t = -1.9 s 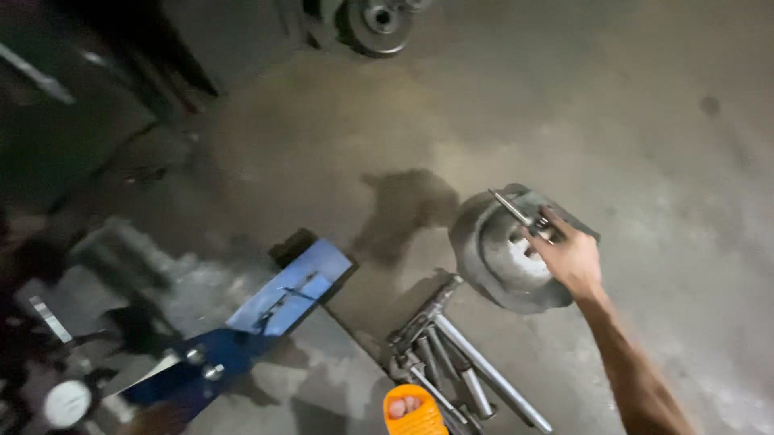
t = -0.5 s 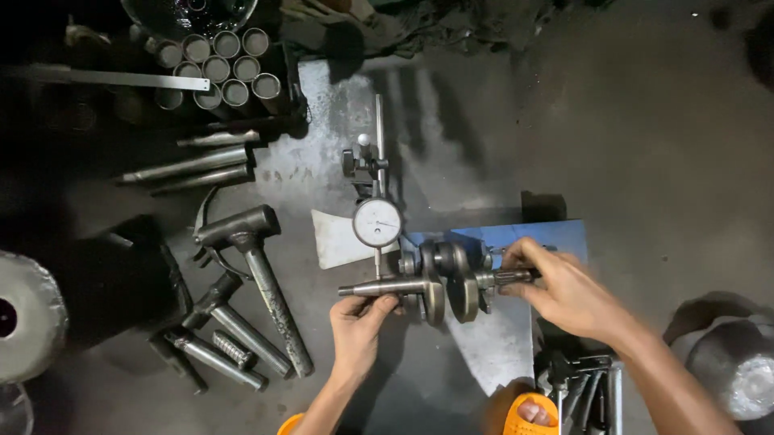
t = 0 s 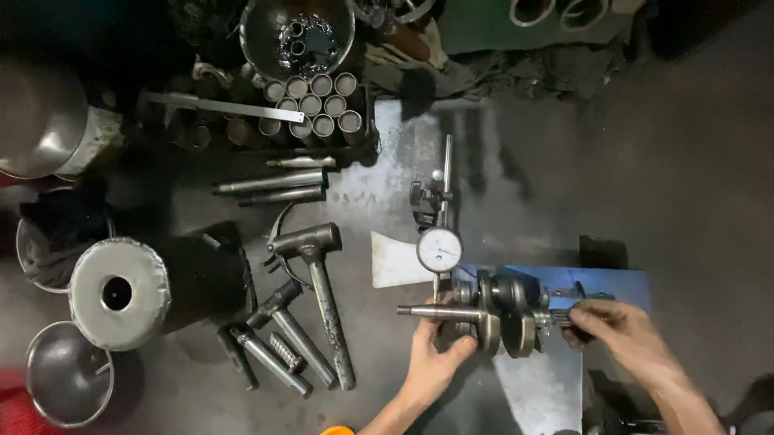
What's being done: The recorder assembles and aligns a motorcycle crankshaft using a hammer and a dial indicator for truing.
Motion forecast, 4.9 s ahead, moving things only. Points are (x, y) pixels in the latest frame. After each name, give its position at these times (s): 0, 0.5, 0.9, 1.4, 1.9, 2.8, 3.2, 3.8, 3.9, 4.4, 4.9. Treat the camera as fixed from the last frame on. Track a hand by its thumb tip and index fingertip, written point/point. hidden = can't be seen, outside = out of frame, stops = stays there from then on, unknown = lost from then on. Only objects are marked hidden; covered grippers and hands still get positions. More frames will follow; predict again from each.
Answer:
steel motorcycle crankshaft: (504, 317) (507, 319) (506, 318) (506, 317) (505, 316) (505, 317) (506, 319) (507, 317) (506, 318) (507, 319) (516, 337)
left hand: (474, 342)/(458, 298) (479, 343)/(465, 301) (478, 341)/(462, 300) (478, 341)/(463, 300) (477, 341)/(460, 297) (477, 343)/(464, 300) (477, 342)/(461, 299) (477, 342)/(464, 300) (477, 342)/(464, 301) (478, 344)/(463, 302) (440, 330)/(453, 318)
right hand: (574, 320)/(567, 322) (571, 339)/(568, 313) (575, 324)/(571, 319) (575, 330)/(570, 309) (569, 337)/(568, 310) (570, 338)/(567, 309) (575, 322)/(572, 311) (571, 336)/(571, 311) (571, 335)/(570, 312) (575, 328)/(568, 316) (592, 362)/(586, 335)

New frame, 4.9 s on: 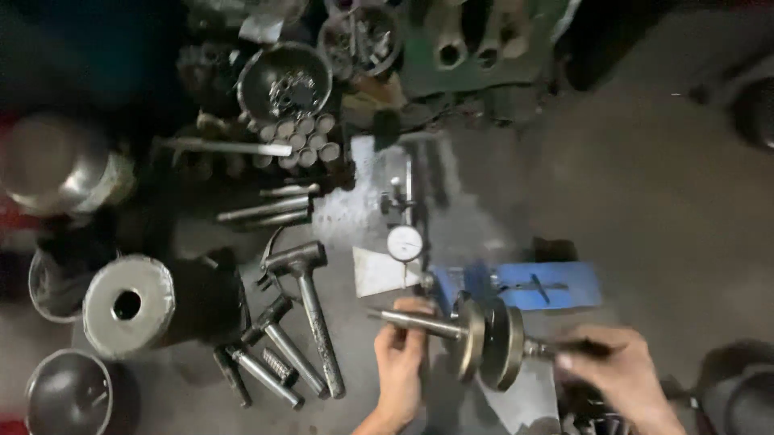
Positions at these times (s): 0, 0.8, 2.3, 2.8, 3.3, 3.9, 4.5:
steel motorcycle crankshaft: (490, 342) (697, 362) hidden hidden (533, 339) (478, 320) (479, 321)
left hand: (420, 328)/(431, 319) outside (517, 364)/(521, 351) unknown
right hand: (564, 368)/(557, 347) (715, 386)/(680, 322) unknown

